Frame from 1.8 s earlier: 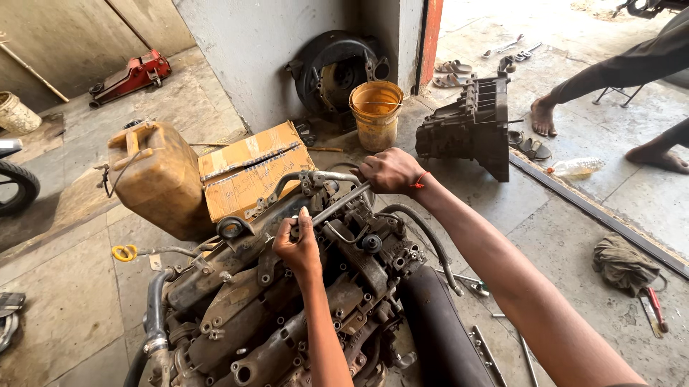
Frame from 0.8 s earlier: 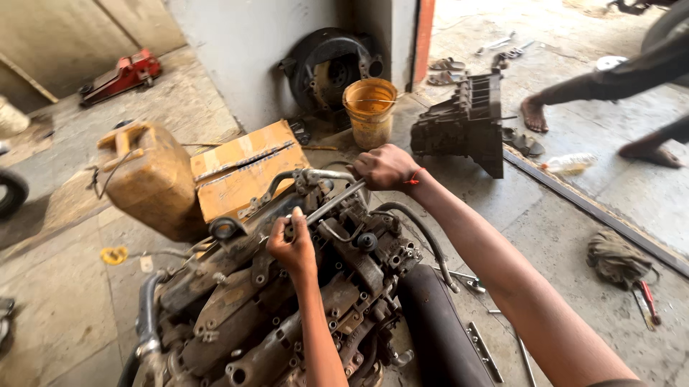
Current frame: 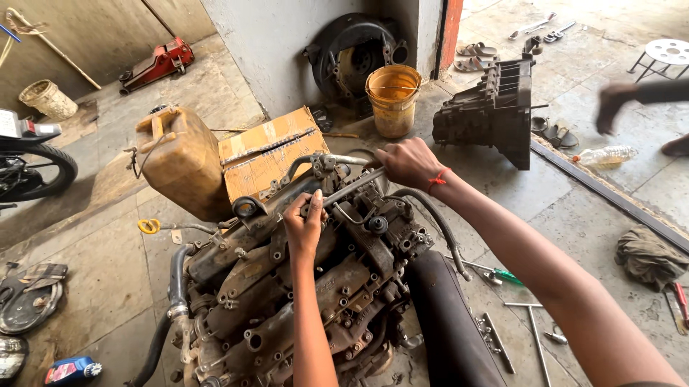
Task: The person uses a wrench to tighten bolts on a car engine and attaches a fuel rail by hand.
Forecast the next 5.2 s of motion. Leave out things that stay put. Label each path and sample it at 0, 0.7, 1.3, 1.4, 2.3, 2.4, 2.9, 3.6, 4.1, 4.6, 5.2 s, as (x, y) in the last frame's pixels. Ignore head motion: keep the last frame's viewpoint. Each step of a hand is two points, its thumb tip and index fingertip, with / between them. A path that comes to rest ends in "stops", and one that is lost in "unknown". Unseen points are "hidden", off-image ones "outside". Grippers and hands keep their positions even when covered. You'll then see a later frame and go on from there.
steel sliding T-handle socket wrench: (343, 192) (331, 174) (324, 168) (324, 165) (327, 172) (325, 174) (313, 182) (332, 220) (332, 232) (329, 226) (302, 216)
left hand: (318, 192)/(322, 207) (297, 176)/(311, 187) (315, 197)/(325, 202) (312, 195)/(326, 201) (317, 205)/(311, 198) (321, 208)/(313, 197) (327, 213)/(326, 200) (323, 216)/(324, 209) (327, 212)/(323, 209) (318, 214)/(318, 204) (322, 214)/(318, 204)
right hand: (376, 158)/(388, 159) (359, 137)/(373, 137) (315, 133)/(321, 127) (311, 132)/(323, 125) (329, 148)/(333, 145) (326, 148)/(329, 143) (306, 162)/(309, 131) (294, 194)/(272, 173) (346, 216)/(313, 209) (379, 268)/(377, 249) (351, 208)/(355, 211)

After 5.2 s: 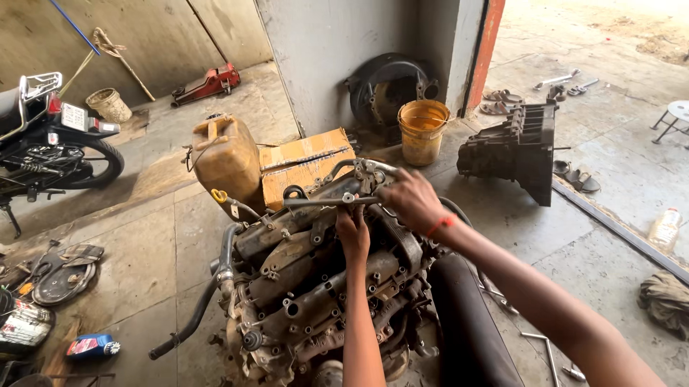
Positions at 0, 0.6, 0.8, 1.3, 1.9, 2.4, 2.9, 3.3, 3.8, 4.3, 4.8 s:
steel sliding T-handle socket wrench: (340, 201) (364, 217) (365, 212) (347, 202) (353, 204) (364, 210) (358, 207) (350, 205) (347, 209) (367, 211) (366, 211)
left hand: (357, 203)/(353, 196) (362, 205)/(357, 200) (369, 213)/(362, 203) (367, 212)/(362, 209) (367, 223)/(361, 215) (360, 205)/(360, 201) (361, 215)/(354, 205) (359, 218)/(352, 205) (371, 234)/(366, 225) (362, 217)/(359, 209) (360, 217)/(358, 208)
right hand: (385, 196)/(389, 200) (324, 176)/(328, 172) (324, 201)/(319, 195) (332, 202)/(337, 202) (316, 259)/(325, 239) (402, 254)/(408, 242) (319, 198)/(317, 199) (297, 200)/(295, 199) (339, 285)/(336, 261) (418, 262)/(404, 242) (422, 235)/(428, 220)

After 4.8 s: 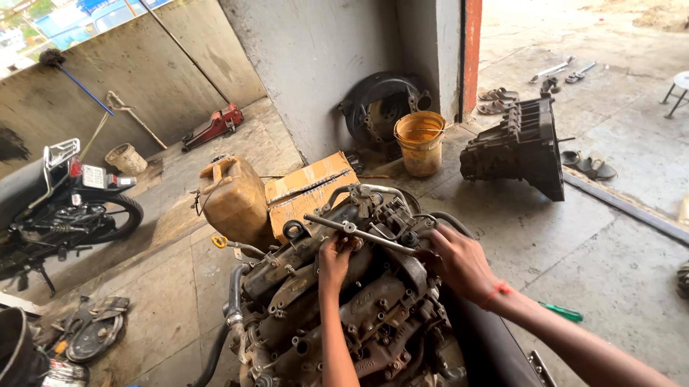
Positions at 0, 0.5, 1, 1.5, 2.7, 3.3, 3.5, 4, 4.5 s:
steel sliding T-handle socket wrench: (360, 233) (348, 228) (333, 232) (344, 255) (375, 255) (347, 228) (339, 232) (322, 255) (369, 271)
right hand: (415, 255)/(419, 239) (317, 221)/(320, 217) (289, 264)/(287, 255) (358, 355)/(332, 309) (328, 220)/(341, 218) (286, 237)/(285, 240) (283, 263)/(286, 260) (284, 321)/(280, 315) (430, 343)/(411, 345)

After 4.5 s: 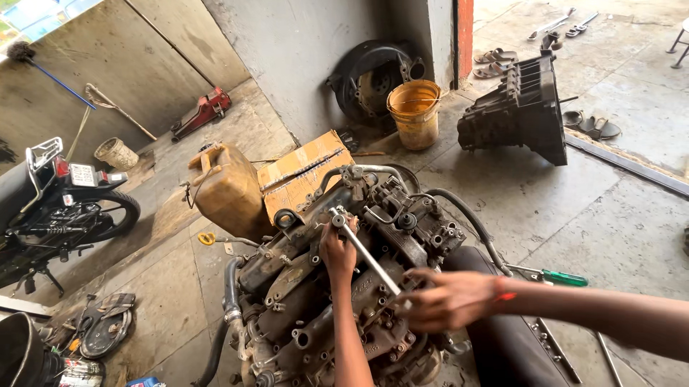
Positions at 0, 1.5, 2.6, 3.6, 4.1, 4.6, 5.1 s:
steel sliding T-handle socket wrench: (366, 255) (362, 213) (351, 223) (331, 215) (357, 229) (348, 216) (331, 232)
left hand: (354, 221)/(349, 223) (352, 220)/(336, 212) (354, 215)/(347, 218) (354, 217)/(344, 218) (352, 216)/(344, 213) (353, 225)/(343, 217) (358, 217)/(351, 214)
right hand: (431, 321)/(412, 325) (299, 215)/(301, 211) (395, 283)/(385, 274) (381, 215)/(374, 210) (302, 188)/(312, 191) (281, 205)/(271, 201) (296, 299)/(287, 289)

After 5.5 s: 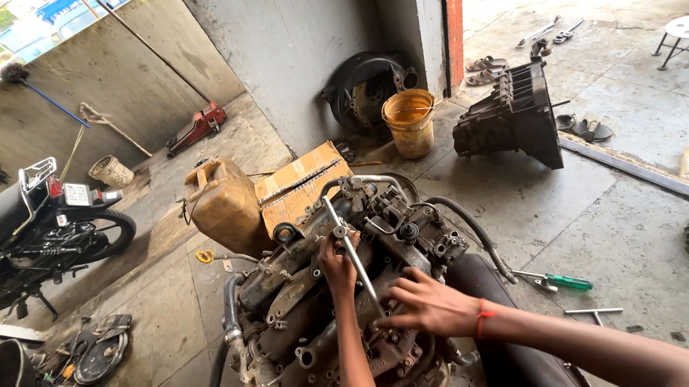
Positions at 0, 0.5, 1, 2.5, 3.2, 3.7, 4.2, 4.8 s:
steel sliding T-handle socket wrench: (353, 255) (365, 239) (368, 250) (365, 238) (350, 243) (336, 232) (321, 246) (358, 256)
left hand: (356, 235)/(350, 234) (357, 237)/(347, 231) (351, 239)/(345, 237) (355, 238)/(348, 228) (349, 238)/(340, 231) (357, 240)/(333, 235) (357, 237)/(347, 235) (355, 239)/(351, 237)
right hand: (402, 318)/(371, 324) (445, 266)/(422, 255) (308, 234)/(324, 229) (429, 258)/(410, 248) (308, 222)/(314, 222) (277, 239)/(277, 240) (271, 278)/(269, 273) (389, 353)/(384, 329)

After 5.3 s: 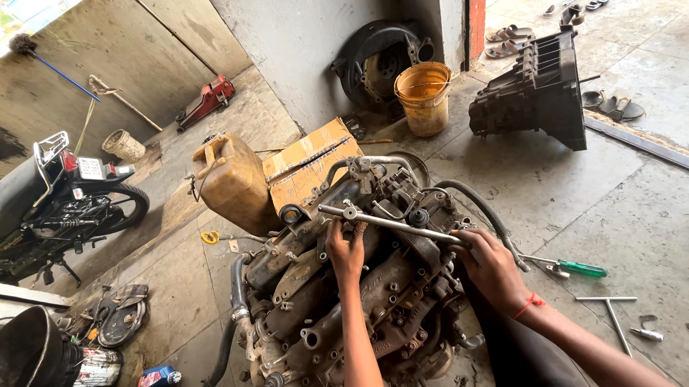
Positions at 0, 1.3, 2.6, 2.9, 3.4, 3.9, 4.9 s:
steel sliding T-handle socket wrench: (385, 224) (331, 216) (373, 223) (374, 222) (358, 219) (329, 218) (367, 229)
right hand: (453, 252)/(453, 234) (378, 219)/(384, 209) (446, 251)/(426, 239) (443, 244)/(439, 228) (421, 240)/(419, 231) (373, 212)/(376, 203) (413, 298)/(407, 294)

